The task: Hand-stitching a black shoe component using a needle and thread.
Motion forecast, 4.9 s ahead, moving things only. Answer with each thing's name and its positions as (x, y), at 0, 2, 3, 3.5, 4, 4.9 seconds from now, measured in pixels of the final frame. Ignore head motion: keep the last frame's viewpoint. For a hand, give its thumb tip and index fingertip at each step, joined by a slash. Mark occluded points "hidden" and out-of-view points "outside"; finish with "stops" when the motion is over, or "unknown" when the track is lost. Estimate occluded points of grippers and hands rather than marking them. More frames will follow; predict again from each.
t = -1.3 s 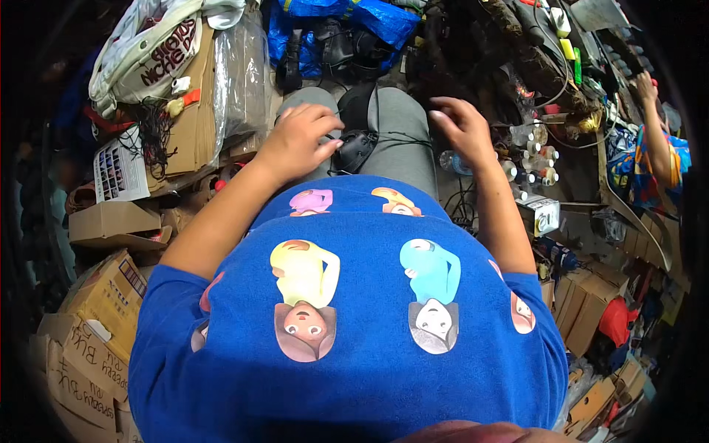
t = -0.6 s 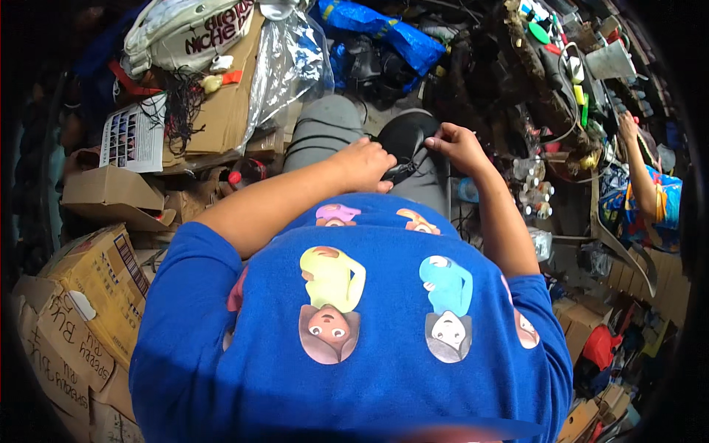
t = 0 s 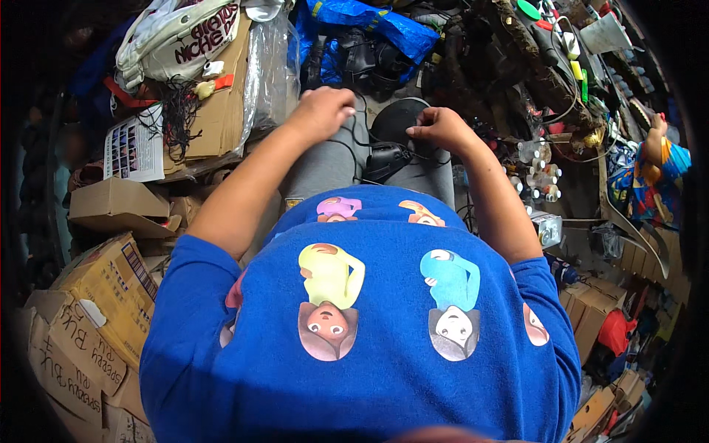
black leather shoe upper: (393, 138) (394, 138) (392, 142) (395, 142) (396, 154) (398, 149)
needle with black thread: hidden hidden (452, 126) (404, 115) (421, 149) (419, 153)
right hand: (408, 134)/(423, 133) (414, 146)/(429, 148) (457, 145)/(453, 144) (418, 124)/(417, 118) (442, 166)/(431, 151) (439, 166)/(431, 156)

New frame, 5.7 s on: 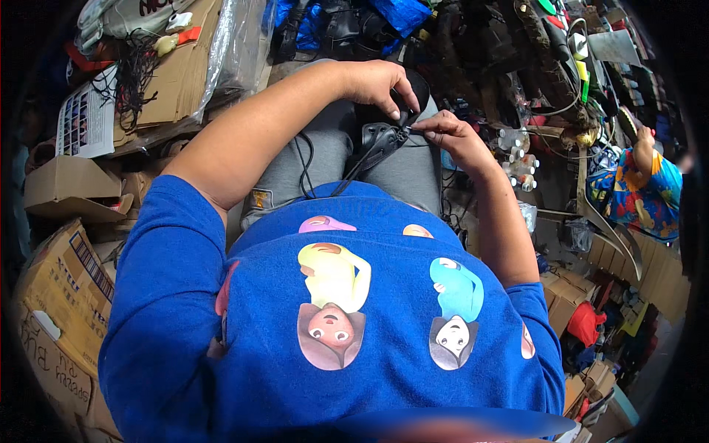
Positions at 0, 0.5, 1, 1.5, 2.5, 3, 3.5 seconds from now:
needle with black thread: (408, 127) (399, 122) (282, 71) (306, 106) (277, 92) (387, 119) (388, 121)
left hand: (392, 121)/(416, 113) (391, 115)/(406, 102) (280, 81)/(275, 80) (294, 101)/(298, 96) (270, 98)/(274, 91) (376, 132)/(372, 125) (381, 126)/(375, 117)
right hand: (427, 137)/(413, 129) (415, 134)/(407, 123) (419, 150)/(404, 131) (418, 152)/(405, 130) stops

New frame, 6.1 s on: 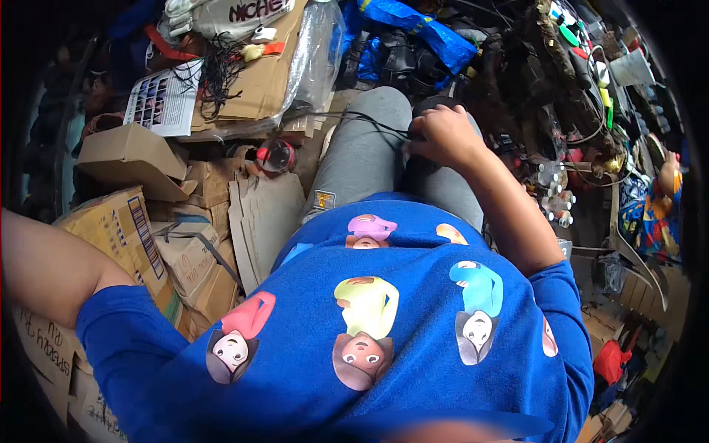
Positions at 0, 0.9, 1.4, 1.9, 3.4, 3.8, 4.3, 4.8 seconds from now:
black leather shoe upper: (427, 111) (436, 140) (432, 150) (430, 141) stops
needle with black thread: hidden hidden hidden (363, 73) (442, 142) (434, 139) (443, 141) (467, 156)
right hand: (410, 146)/(421, 138) (517, 101)/(500, 97) (428, 105)/(411, 75) (463, 159)/(460, 145) (464, 157)/(451, 143) (458, 161)/(450, 142) (451, 147)/(451, 139) (465, 162)/(470, 159)

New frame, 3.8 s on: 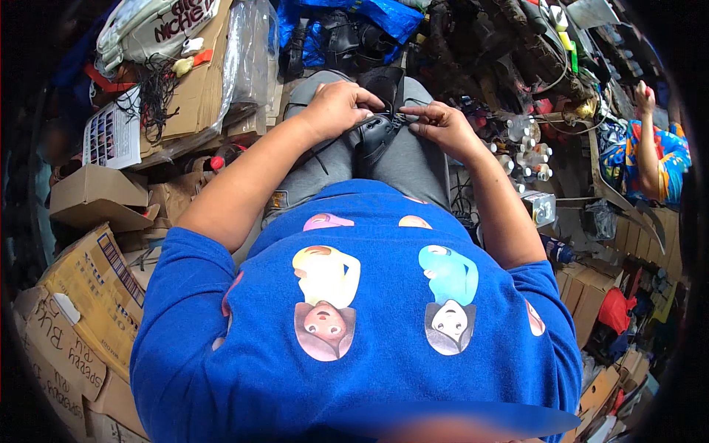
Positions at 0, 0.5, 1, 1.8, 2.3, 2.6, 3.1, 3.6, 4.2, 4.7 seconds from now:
needle with black thread: (384, 113) (395, 114) (424, 125) (437, 126) (449, 86) (399, 105) (455, 123) hidden hidden hidden
left hand: (370, 114)/(381, 106) (385, 115)/(384, 109) (374, 115)/(378, 110) (370, 113)/(375, 110) (369, 112)/(376, 109) (365, 114)/(372, 110) (231, 116)/(239, 112) (302, 103)/(301, 105) (115, 79)/(112, 64) (323, 103)/(311, 109)
right hand: (414, 131)/(402, 113) (404, 118)/(403, 110) (422, 131)/(427, 127) (435, 139)/(438, 126) (449, 90)/(452, 87) (413, 116)/(412, 115) (464, 129)/(464, 128) (426, 104)/(422, 111) (537, 196)/(541, 180) (427, 134)/(433, 137)

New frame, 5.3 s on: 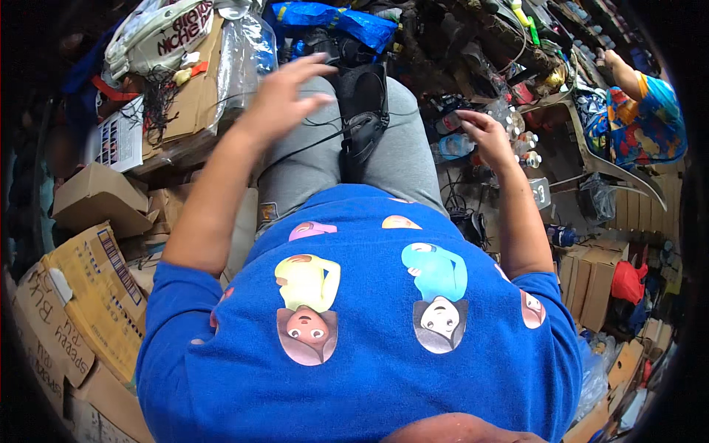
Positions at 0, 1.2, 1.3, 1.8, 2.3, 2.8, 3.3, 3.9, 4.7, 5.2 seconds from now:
black leather shoe upper: (363, 115) (366, 116) (366, 116) (359, 118) (354, 108) (354, 108) (354, 108) (381, 99) (374, 102) (368, 112)
needle with black thread: hidden (385, 117) (384, 117) (378, 116) (317, 124) hidden hidden hidden hidden hidden
left hand: (324, 99)/(324, 66) (373, 116)/(383, 112) (371, 117)/(383, 113) (368, 116)/(380, 111) (312, 132)/(317, 122) (273, 63)/(268, 88) (345, 139)/(337, 101) (341, 120)/(361, 101) (380, 150)/(365, 138) (318, 124)/(317, 104)
right hand: (462, 124)/(457, 115) (398, 128)/(390, 118) (399, 129)/(390, 119) (395, 121)/(390, 121) (401, 125)/(407, 117) (453, 88)/(454, 115) (399, 101)/(393, 65) (406, 100)/(414, 108) (384, 93)/(404, 98) (392, 106)/(398, 109)

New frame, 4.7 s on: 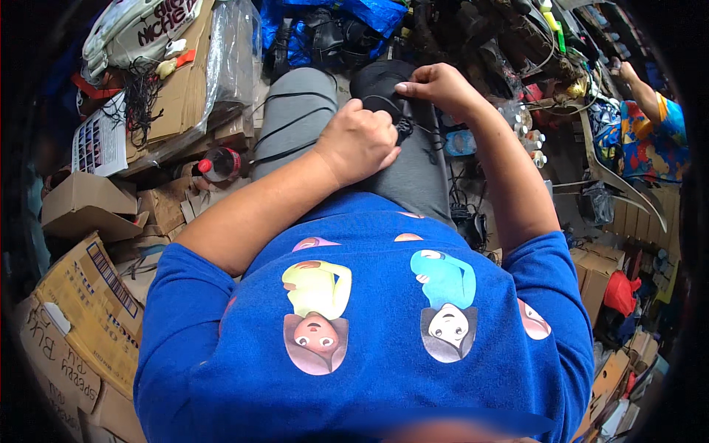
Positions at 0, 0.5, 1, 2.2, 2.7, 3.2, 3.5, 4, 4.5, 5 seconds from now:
black leather shoe upper: (388, 102) (380, 112) (377, 113) (378, 108) (384, 112) (379, 121) (379, 118) stops
left hand: (390, 153)/(375, 140) (324, 123)/(323, 100) (358, 100)/(355, 85) (323, 62)/(334, 44) (370, 160)/(361, 143) (399, 107)/(400, 83) (404, 110)/(403, 85) (395, 104)/(398, 94) (385, 107)/(405, 107) (384, 114)/(405, 101)
right hand: (396, 89)/(417, 95) (405, 105)/(410, 107) (398, 104)/(409, 104) (398, 104)/(410, 107) (396, 98)/(416, 105) (401, 128)/(410, 127) (415, 141)/(427, 144) (429, 136)/(414, 121) (423, 134)/(410, 121) (422, 132)/(407, 120)

